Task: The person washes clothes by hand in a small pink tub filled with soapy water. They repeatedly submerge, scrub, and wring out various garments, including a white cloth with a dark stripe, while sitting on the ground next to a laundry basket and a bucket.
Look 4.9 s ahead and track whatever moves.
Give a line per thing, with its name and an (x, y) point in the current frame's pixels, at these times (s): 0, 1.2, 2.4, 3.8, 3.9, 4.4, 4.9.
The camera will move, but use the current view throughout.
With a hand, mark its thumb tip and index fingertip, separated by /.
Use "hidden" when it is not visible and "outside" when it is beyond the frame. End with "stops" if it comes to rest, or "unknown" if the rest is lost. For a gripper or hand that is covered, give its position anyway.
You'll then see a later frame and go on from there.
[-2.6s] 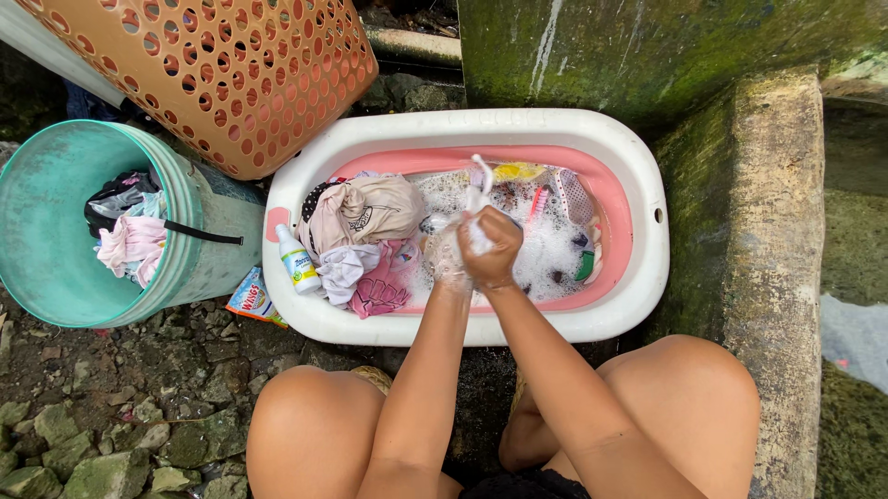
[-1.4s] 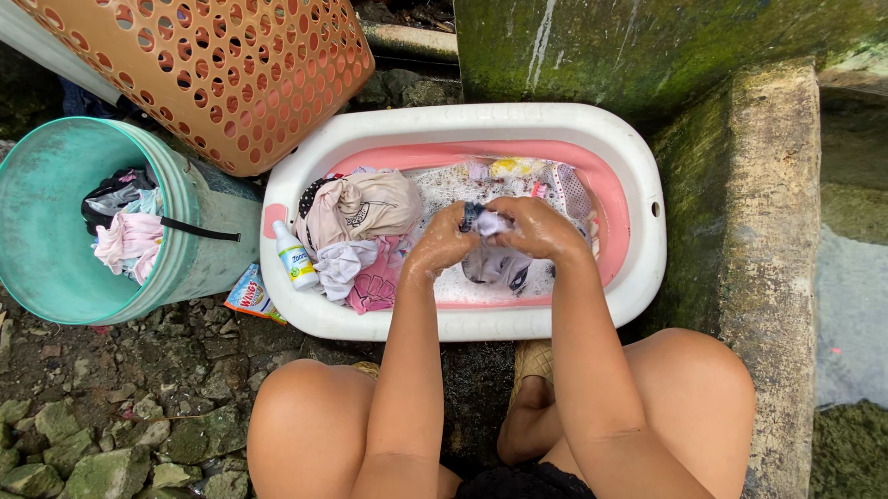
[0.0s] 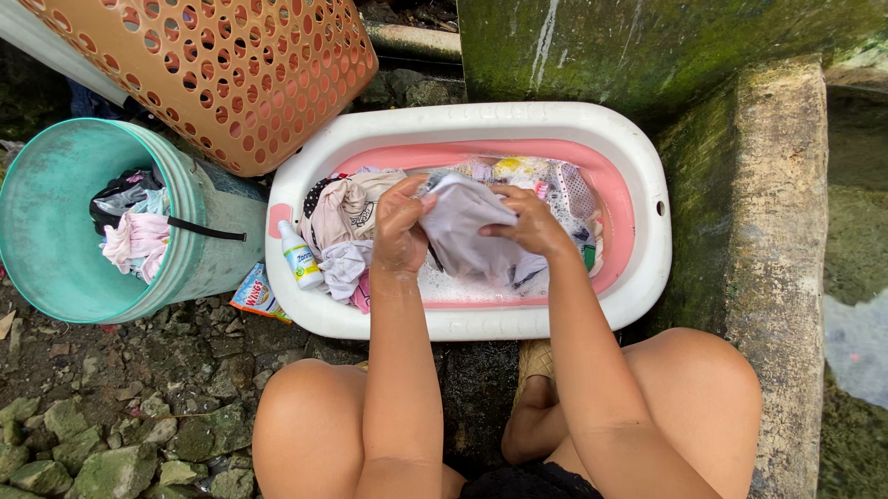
white garment with dark stripe: (469, 230) (489, 232) (521, 215) (480, 248) (482, 241) (488, 229) (487, 242)
left hand: (423, 194)/(437, 175) (473, 208)/(470, 214) (447, 210)/(449, 206) (469, 194)/(464, 207) (481, 210)/(472, 207) (442, 205)/(456, 222) (465, 223)/(472, 229)
right hand: (476, 242)/(473, 209) (491, 197)/(497, 219) (635, 156)/(605, 145) (460, 221)/(465, 208) (469, 208)/(467, 205) (535, 179)/(501, 179) (475, 209)/(479, 238)

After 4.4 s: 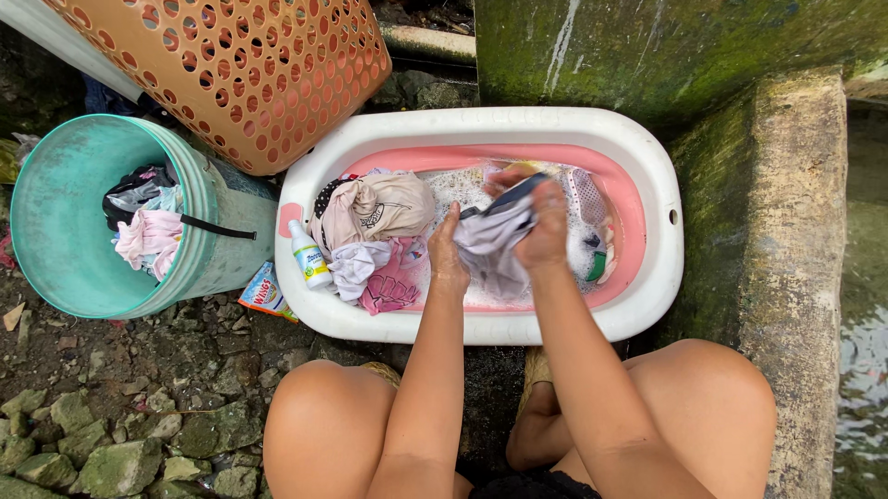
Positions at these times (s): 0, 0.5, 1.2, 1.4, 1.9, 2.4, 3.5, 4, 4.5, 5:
white garment with dark stripe: (497, 233) (496, 246) (504, 244) (517, 234) (493, 250) (446, 200) (457, 249) (481, 248) (482, 225) (529, 213)
left hand: (451, 209)/(464, 225) (473, 226)/(480, 233) (506, 216)/(494, 221) (519, 280)/(482, 229) (501, 220)/(488, 224) (361, 175)/(395, 143) (462, 215)/(466, 220) (486, 224)/(481, 227) (509, 260)/(493, 258) (504, 260)/(493, 256)
right hand: (547, 184)/(512, 183) (484, 213)/(488, 242) (531, 182)/(521, 207) (552, 174)/(543, 173) (516, 259)/(522, 209) (526, 216)/(516, 200) (460, 237)/(467, 239) (503, 204)/(513, 212) (505, 185)/(516, 189) (563, 156)/(569, 155)

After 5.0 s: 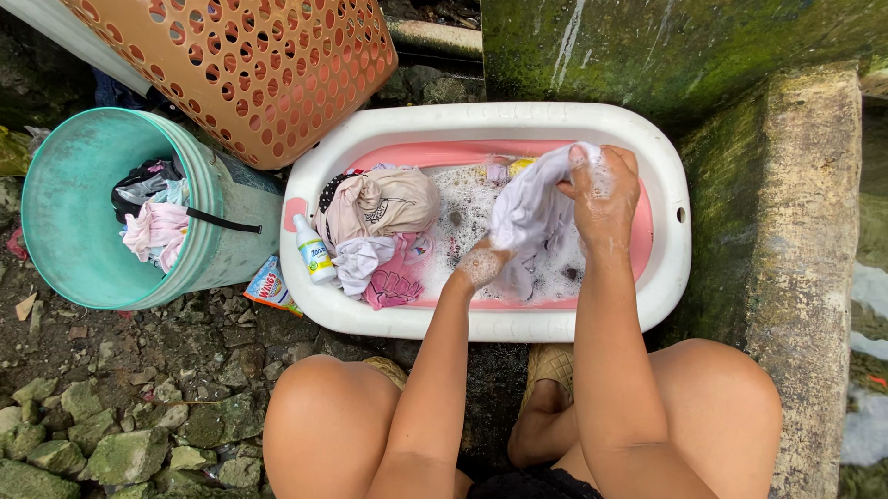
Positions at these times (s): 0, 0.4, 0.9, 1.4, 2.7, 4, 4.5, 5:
white garment with dark stripe: (534, 208) (495, 215) (479, 216) (477, 244) (481, 226) (456, 226) (462, 219) (481, 220)
left hand: (508, 255)/(497, 252) (481, 198)/(498, 184) (418, 187)/(429, 184) (474, 221)/(476, 221) (506, 279)/(481, 252) (456, 200)/(471, 199) (460, 208)/(468, 209) (494, 213)/(493, 218)
right hand: (570, 151)/(577, 149) (515, 240)/(518, 225) (526, 194)/(513, 172) (465, 233)/(472, 226) (515, 195)/(514, 196) (440, 221)/(449, 224) (478, 213)/(479, 221) (529, 189)/(533, 206)

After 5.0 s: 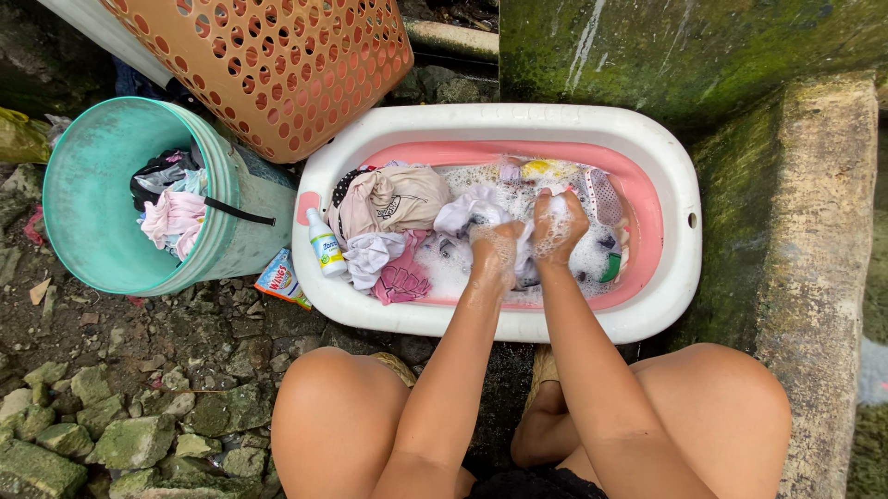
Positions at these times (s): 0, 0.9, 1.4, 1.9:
white garment with dark stripe: (493, 219) (477, 236) (454, 228) (467, 227)
left hand: (507, 213)/(504, 218) (460, 203)/(457, 206) (459, 212)/(467, 207) (487, 212)/(486, 204)
right hand: (543, 189)/(546, 206) (489, 227)/(508, 226) (435, 259)/(443, 232) (491, 219)/(494, 221)

